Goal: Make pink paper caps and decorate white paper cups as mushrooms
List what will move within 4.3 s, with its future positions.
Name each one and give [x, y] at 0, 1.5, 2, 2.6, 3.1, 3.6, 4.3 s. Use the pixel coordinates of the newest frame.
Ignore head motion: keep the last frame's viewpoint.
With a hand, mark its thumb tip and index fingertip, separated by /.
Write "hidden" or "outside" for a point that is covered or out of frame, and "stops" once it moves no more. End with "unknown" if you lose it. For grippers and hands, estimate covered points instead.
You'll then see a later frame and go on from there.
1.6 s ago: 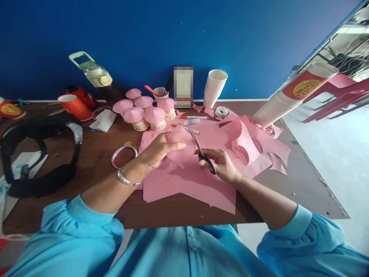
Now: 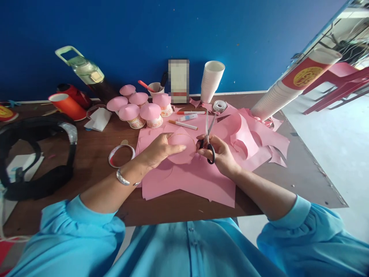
black-handled scissors: [208, 141] [200, 147] stops
pink paper circle: [182, 148] [180, 136] [179, 138] [179, 141] [179, 141] [178, 140] [175, 138]
left hand: [188, 147]/[188, 145] [187, 135]/[182, 142] [187, 138]/[185, 141] [187, 140]/[188, 135] [188, 140]/[183, 144] [186, 139]/[175, 149] [185, 137]/[191, 128]
right hand: [197, 151]/[198, 140] [190, 156]/[194, 152] [190, 158]/[194, 156] [191, 159]/[199, 160] [191, 158]/[199, 160] [192, 158]/[197, 159] [194, 155]/[192, 154]

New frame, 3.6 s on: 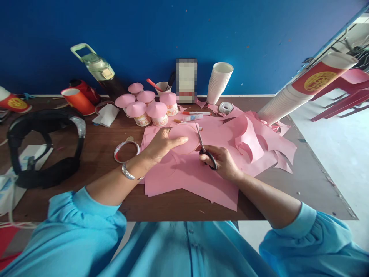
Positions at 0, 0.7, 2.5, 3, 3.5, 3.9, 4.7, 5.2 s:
pink paper circle: [183, 138] [181, 137] hidden [179, 138] [178, 138] [177, 136] [176, 136] [177, 139]
left hand: [192, 138]/[180, 147] [191, 136]/[197, 128] unknown

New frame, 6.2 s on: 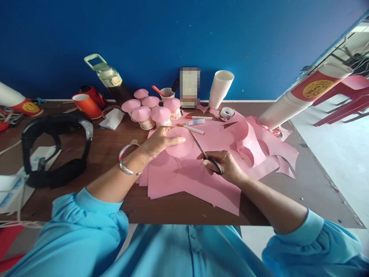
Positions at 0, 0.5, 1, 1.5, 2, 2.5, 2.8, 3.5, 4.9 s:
black-handled scissors: [206, 156] [207, 150] [218, 144] [214, 146] [208, 151] stops
pink paper circle: [179, 142] [181, 141] [196, 149] [193, 154] [187, 144] stops
left hand: [188, 139]/[192, 126] [190, 135]/[193, 128] [200, 146]/[196, 153] [197, 148]/[187, 153] [189, 136]/[178, 143] [189, 138]/[179, 144] [188, 139]/[182, 142] [188, 138]/[181, 142] [186, 136]/[180, 140]
right hand: [200, 161]/[199, 163] [202, 156]/[200, 156] [207, 150]/[207, 142] [204, 153]/[204, 146] [199, 159]/[198, 152] [199, 161]/[204, 164] [199, 161]/[206, 165] [201, 160]/[208, 166] [201, 158]/[200, 160]

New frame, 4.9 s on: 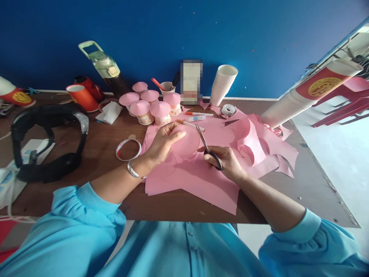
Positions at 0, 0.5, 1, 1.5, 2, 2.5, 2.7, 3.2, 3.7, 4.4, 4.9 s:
black-handled scissors: [208, 150] [213, 144] [218, 141] [226, 135] [220, 137] [228, 123] [225, 134] [225, 136] [221, 139] [218, 142] [217, 139]
pink paper circle: [186, 140] [189, 141] [195, 146] [203, 135] [215, 124] [207, 132] [203, 135] [191, 134] [200, 142] [193, 139] [194, 140]
thin pink paper scrap: hidden hidden hidden [191, 157] [226, 142] hidden hidden hidden hidden hidden hidden
left hand: [187, 132]/[180, 136] [190, 133]/[177, 139] [191, 130]/[183, 142] [191, 166]/[193, 157] [215, 140]/[219, 145] [234, 155]/[254, 155] [180, 136]/[198, 131] [190, 136]/[179, 143] [187, 133]/[184, 148] [189, 141]/[178, 146] [194, 144]/[185, 145]
right hand: [201, 155]/[200, 157] [204, 152]/[202, 144] [207, 150]/[208, 145] [214, 141]/[216, 136] [209, 140]/[208, 142] [221, 133]/[221, 132] [216, 138]/[215, 135] [213, 142]/[212, 133] [209, 146]/[212, 141] [205, 151]/[208, 143] [204, 147]/[209, 140]

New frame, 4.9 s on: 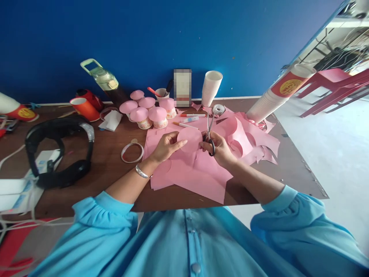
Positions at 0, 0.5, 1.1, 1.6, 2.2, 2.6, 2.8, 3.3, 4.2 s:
black-handled scissors: [209, 137] [203, 134] [198, 150] [198, 151] [198, 151] [197, 151] [197, 151] [203, 146] [213, 145]
pink paper circle: [190, 139] [174, 131] [175, 134] [176, 136] [176, 136] [176, 136] [176, 136] [167, 128] [174, 134]
left hand: [190, 142]/[182, 144] [176, 132]/[172, 134] [176, 133]/[174, 136] [178, 135]/[174, 139] [178, 135]/[175, 138] [178, 135]/[174, 140] [178, 135]/[174, 139] [169, 129]/[170, 131] [174, 133]/[169, 143]
right hand: [198, 144]/[202, 139] [194, 142]/[199, 134] [192, 156]/[192, 151] [192, 158]/[192, 155] [192, 158]/[192, 154] [192, 158]/[192, 156] [192, 158]/[191, 155] [202, 149]/[201, 144] [222, 150]/[210, 139]

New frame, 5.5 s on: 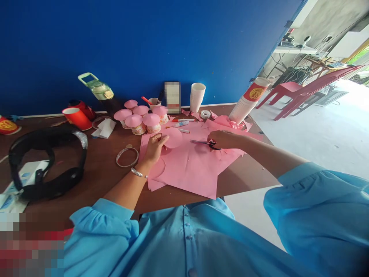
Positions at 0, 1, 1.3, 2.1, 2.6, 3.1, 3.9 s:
pink paper circle: [172, 138] [170, 133] [170, 134] [175, 150] stops
small blue and white glue tube: [183, 123] [183, 123] [183, 123] [183, 123] [179, 125] [177, 138] [177, 137]
left hand: [170, 137]/[165, 145] [167, 135]/[163, 142] [168, 136]/[164, 142] [175, 148]/[178, 149] [172, 139]/[168, 132] [176, 140]/[173, 137] [177, 141]/[174, 136]
right hand: [213, 146]/[208, 143] [179, 182]/[170, 162] [196, 149]/[195, 150] [192, 142]/[190, 140] [181, 126]/[176, 123] [182, 137]/[181, 138] [184, 134]/[182, 139]

